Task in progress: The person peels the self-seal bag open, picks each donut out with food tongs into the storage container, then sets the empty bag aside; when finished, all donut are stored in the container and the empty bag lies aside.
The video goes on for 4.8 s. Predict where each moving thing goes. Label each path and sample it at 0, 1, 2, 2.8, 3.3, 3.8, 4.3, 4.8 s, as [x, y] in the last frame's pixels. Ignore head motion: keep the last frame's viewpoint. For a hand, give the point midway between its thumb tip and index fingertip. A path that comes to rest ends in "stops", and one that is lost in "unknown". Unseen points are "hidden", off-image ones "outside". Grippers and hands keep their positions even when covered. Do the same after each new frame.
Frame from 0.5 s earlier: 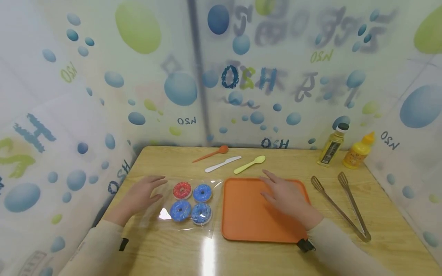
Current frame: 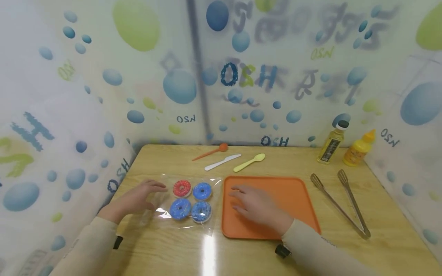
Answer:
right hand: [227, 201] [200, 227] [205, 226] [213, 219] [202, 211] [203, 215] [209, 212] [220, 211]

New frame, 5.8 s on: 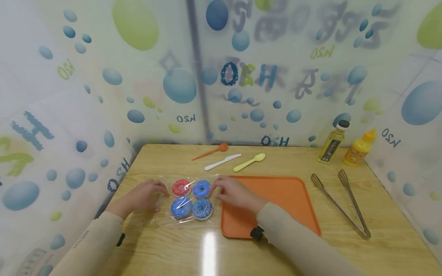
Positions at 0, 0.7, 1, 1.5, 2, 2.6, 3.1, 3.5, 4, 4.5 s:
right hand: [209, 195] [209, 197] [211, 196] [220, 197] [219, 191] [213, 190] [215, 190] [220, 191] [224, 192] [228, 187]

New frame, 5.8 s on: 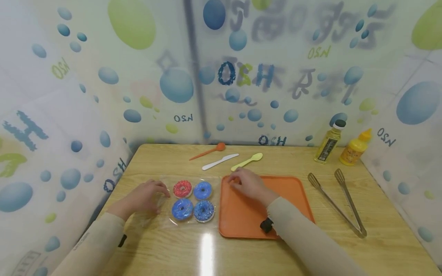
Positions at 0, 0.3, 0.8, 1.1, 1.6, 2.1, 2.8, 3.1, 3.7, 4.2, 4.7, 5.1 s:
left hand: [161, 205] [161, 205] [170, 197] [189, 196] [201, 196] [201, 195] [195, 187] stops
right hand: [226, 184] [221, 188] [219, 201] [219, 204] [219, 204] [220, 204] [228, 200] [250, 195] [312, 186] [330, 193] [336, 197] [334, 195]

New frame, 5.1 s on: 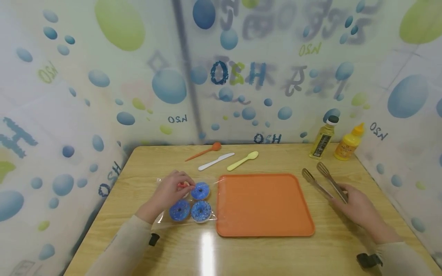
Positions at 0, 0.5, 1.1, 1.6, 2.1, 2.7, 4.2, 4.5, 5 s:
metal food tongs: [331, 192] [299, 188] [254, 195] [237, 194] [231, 191] [234, 189] [310, 190] [316, 192] [315, 193]
small blue frosted donut: [200, 191] [200, 191] [200, 191] [200, 191] [200, 191] [201, 188] [276, 182] [282, 182] [282, 183]
right hand: [329, 191] [298, 190] [252, 198] [232, 194] [227, 191] [230, 189] [311, 194] [319, 195] [317, 196]

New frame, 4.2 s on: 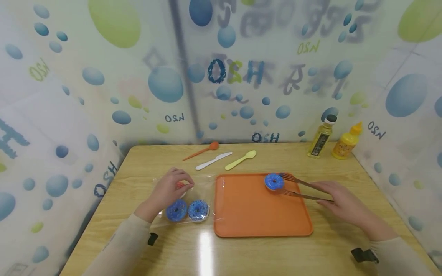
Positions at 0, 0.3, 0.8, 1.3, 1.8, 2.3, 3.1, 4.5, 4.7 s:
metal food tongs: [309, 192] [315, 193] [315, 193] [283, 193] [255, 193] [240, 192] [226, 201] [256, 194] [268, 191]
blue donut with dark sprinkles: [198, 211] [198, 211] [198, 211] [198, 211] [198, 211] [198, 211] [193, 210] [222, 194] [232, 189]
right hand: [309, 193] [317, 195] [315, 196] [283, 195] [255, 195] [239, 193] [227, 199] [260, 195] [269, 192]

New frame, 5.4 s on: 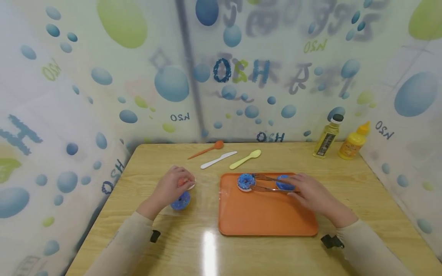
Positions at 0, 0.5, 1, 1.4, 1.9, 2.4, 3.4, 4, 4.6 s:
metal food tongs: [278, 186] [279, 186] [251, 194] [233, 197] [218, 195] [213, 196] [234, 200] [261, 200] [301, 201]
blue frosted donut: [181, 201] [181, 201] [181, 201] [181, 201] [181, 201] [181, 201] [200, 202] [227, 199] [262, 198]
right hand: [280, 187] [278, 187] [251, 195] [233, 196] [216, 195] [211, 195] [233, 199] [264, 202] [304, 202]

